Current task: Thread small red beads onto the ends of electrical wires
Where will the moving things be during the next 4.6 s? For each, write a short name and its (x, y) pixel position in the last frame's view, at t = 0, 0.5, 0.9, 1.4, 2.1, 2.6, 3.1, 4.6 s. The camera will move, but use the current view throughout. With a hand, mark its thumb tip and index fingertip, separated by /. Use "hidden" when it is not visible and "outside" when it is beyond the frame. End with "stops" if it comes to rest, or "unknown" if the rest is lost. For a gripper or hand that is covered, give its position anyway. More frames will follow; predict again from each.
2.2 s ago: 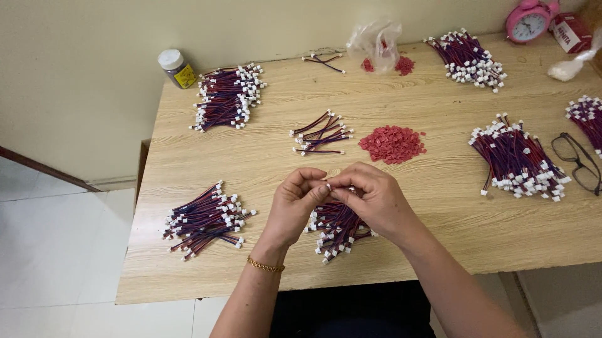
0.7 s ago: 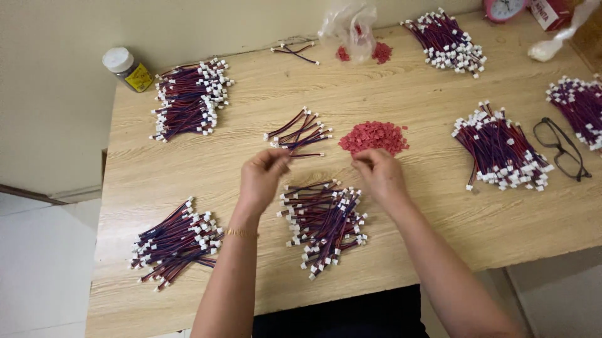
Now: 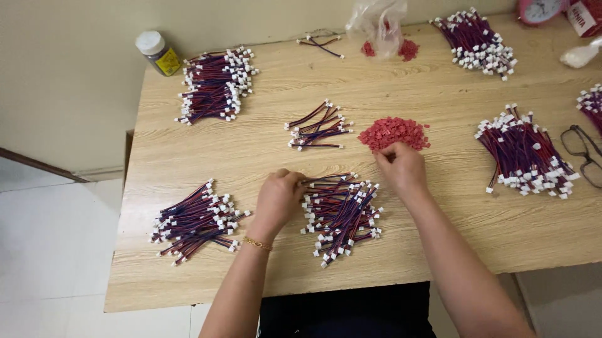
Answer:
red and blue wire with white connectors: (325, 177) (320, 163) (324, 178) (337, 196) (331, 196) (336, 189) (316, 135) hidden
small red bead: (379, 152) (361, 166) (340, 182) (326, 194) (326, 195) hidden hidden hidden
left hand: (305, 191)/(304, 182) (306, 191)/(306, 186) (307, 190)/(310, 181) (323, 191)/(321, 184) (326, 198)/(321, 183) (329, 196)/(326, 182) (290, 152)/(289, 140) (313, 186)/(315, 179)
right hand: (375, 161)/(379, 157) (362, 174)/(363, 161) (345, 189)/(338, 175) (328, 196)/(326, 189) (332, 202)/(323, 198) (330, 197)/(329, 190) (373, 159)/(378, 153) (391, 167)/(390, 156)

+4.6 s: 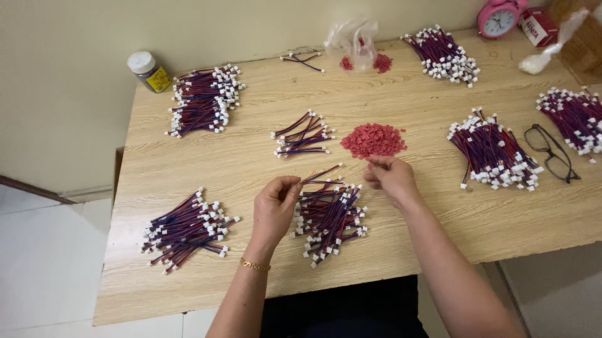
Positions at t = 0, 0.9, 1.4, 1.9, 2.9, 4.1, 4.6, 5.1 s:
red and blue wire with white connectors: (320, 182) (322, 184) (319, 176) (314, 175) (327, 192) (320, 210) (299, 149) (301, 154)
small red bead: hidden hidden hidden (349, 162) (313, 190) (310, 209) hidden hidden
left hand: (298, 187)/(299, 181) (303, 189)/(304, 184) (294, 184)/(295, 179) (292, 183)/(291, 177) (309, 192)/(303, 180) (313, 219)/(314, 198) (272, 152)/(273, 145) (298, 188)/(294, 182)
right hand: (372, 169)/(371, 159) (374, 173)/(374, 165) (353, 159)/(355, 157) (349, 168)/(352, 162) (317, 190)/(318, 183) (314, 217)/(313, 214) (345, 161)/(346, 157) (338, 160)/(341, 155)

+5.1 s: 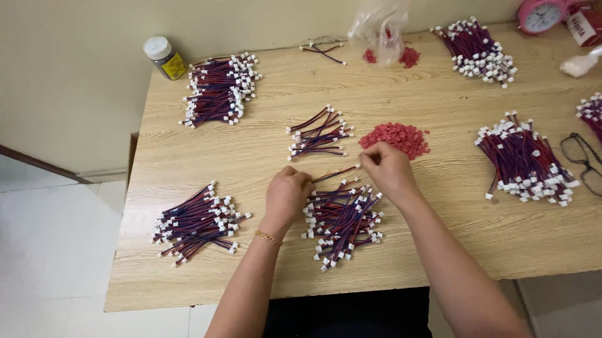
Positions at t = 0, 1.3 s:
red and blue wire with white connectors: (335, 174) (341, 214)
small red bead: (362, 154) (328, 198)
left hand: (314, 188)/(310, 181) (320, 188)/(322, 189)
right hand: (359, 162)/(361, 157) (331, 200)/(329, 195)

